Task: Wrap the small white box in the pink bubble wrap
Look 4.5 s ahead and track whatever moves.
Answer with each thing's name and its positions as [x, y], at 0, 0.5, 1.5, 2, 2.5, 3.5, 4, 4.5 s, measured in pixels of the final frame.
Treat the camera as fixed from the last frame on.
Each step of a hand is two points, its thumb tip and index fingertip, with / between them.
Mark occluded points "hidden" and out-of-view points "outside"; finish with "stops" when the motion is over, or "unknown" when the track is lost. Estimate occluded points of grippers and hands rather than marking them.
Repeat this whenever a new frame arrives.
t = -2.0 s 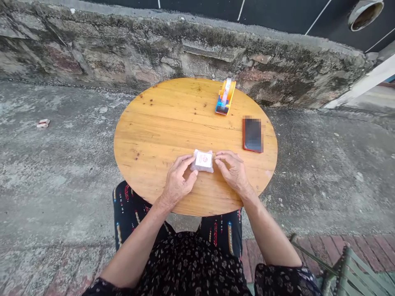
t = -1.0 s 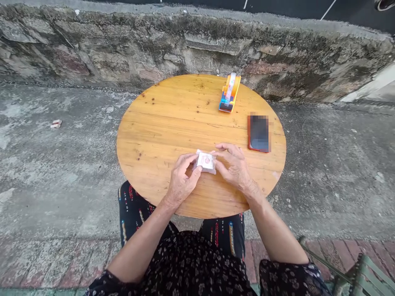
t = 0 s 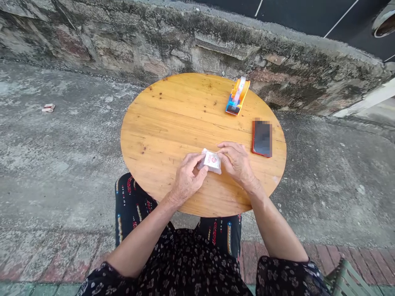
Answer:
small white box: [212, 162] [211, 162] [211, 162] [212, 164] [211, 166] [212, 166] [211, 169] [211, 175]
left hand: [205, 167]/[208, 156] [205, 167]/[208, 156] [205, 165]/[210, 160] [204, 168]/[207, 158] [205, 169]/[206, 159] [208, 176]/[208, 158] [208, 179]/[210, 161] [205, 183]/[211, 168]
right hand: [219, 154]/[216, 156] [215, 156]/[212, 156] [217, 151]/[215, 154] [218, 150]/[217, 153] [220, 147]/[219, 151] [225, 138]/[225, 143] [231, 128]/[229, 133] [229, 125]/[228, 130]

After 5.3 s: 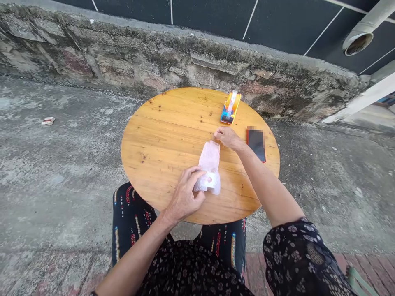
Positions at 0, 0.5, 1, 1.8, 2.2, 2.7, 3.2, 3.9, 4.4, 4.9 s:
left hand: [198, 190]/[206, 173] [196, 154]/[197, 148] [205, 145]/[205, 147] [206, 146]/[205, 148] [205, 145]/[205, 148] [204, 145]/[205, 149] [203, 146]/[204, 149] [204, 142]/[199, 142] [206, 158]/[204, 158] [183, 159]/[179, 152]
right hand: [217, 136]/[216, 138] [216, 136]/[215, 139] [216, 135]/[216, 137] [215, 148]/[215, 148] [221, 147]/[219, 149] [227, 150]/[226, 152] [234, 156]/[231, 156] [221, 161]/[217, 162] stops

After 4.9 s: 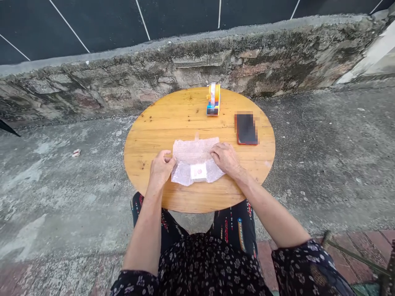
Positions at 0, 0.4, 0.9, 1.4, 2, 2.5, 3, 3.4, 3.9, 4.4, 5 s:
small white box: [198, 172] [198, 172] [198, 172] [198, 172] [198, 172] [247, 160] stops
pink bubble wrap sheet: [197, 160] [197, 161] [197, 170] [197, 173] [197, 174] [197, 174] [197, 174] [196, 170] stops
left hand: [175, 158]/[172, 153] [177, 161]/[175, 154] [179, 162]/[172, 151] [181, 189]/[169, 164] [178, 189]/[168, 167] [178, 188]/[169, 167] [174, 174]/[171, 162] [174, 166]/[176, 155] [196, 173]/[198, 164] [195, 175]/[195, 162] [194, 175]/[194, 163]
right hand: [212, 153]/[210, 155] [214, 152]/[209, 150] [215, 207]/[212, 206] [216, 213]/[214, 211] [204, 180]/[198, 163] [246, 164]/[249, 148] [214, 186]/[209, 178] [209, 183]/[207, 174] [211, 179]/[208, 172] [201, 168]/[196, 158] [204, 177]/[201, 166]

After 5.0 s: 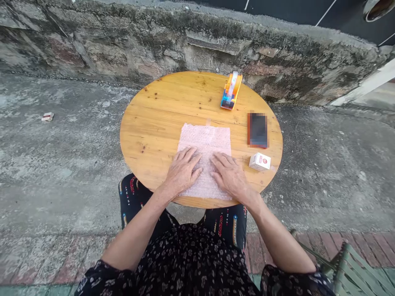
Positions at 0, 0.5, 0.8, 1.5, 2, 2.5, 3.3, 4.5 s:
left hand: [201, 169]/[202, 156] [201, 168]/[202, 156] [201, 169]/[202, 156] [201, 169]/[202, 156] [201, 168]/[201, 156] [201, 169]/[201, 156] [167, 176]/[165, 163] [198, 187]/[199, 178]
right hand: [212, 173]/[210, 160] [208, 180]/[205, 168] [234, 188]/[230, 178] [241, 192]/[236, 183] [214, 209]/[208, 200] [213, 176]/[206, 163] [205, 171]/[203, 158] [217, 165]/[209, 161]

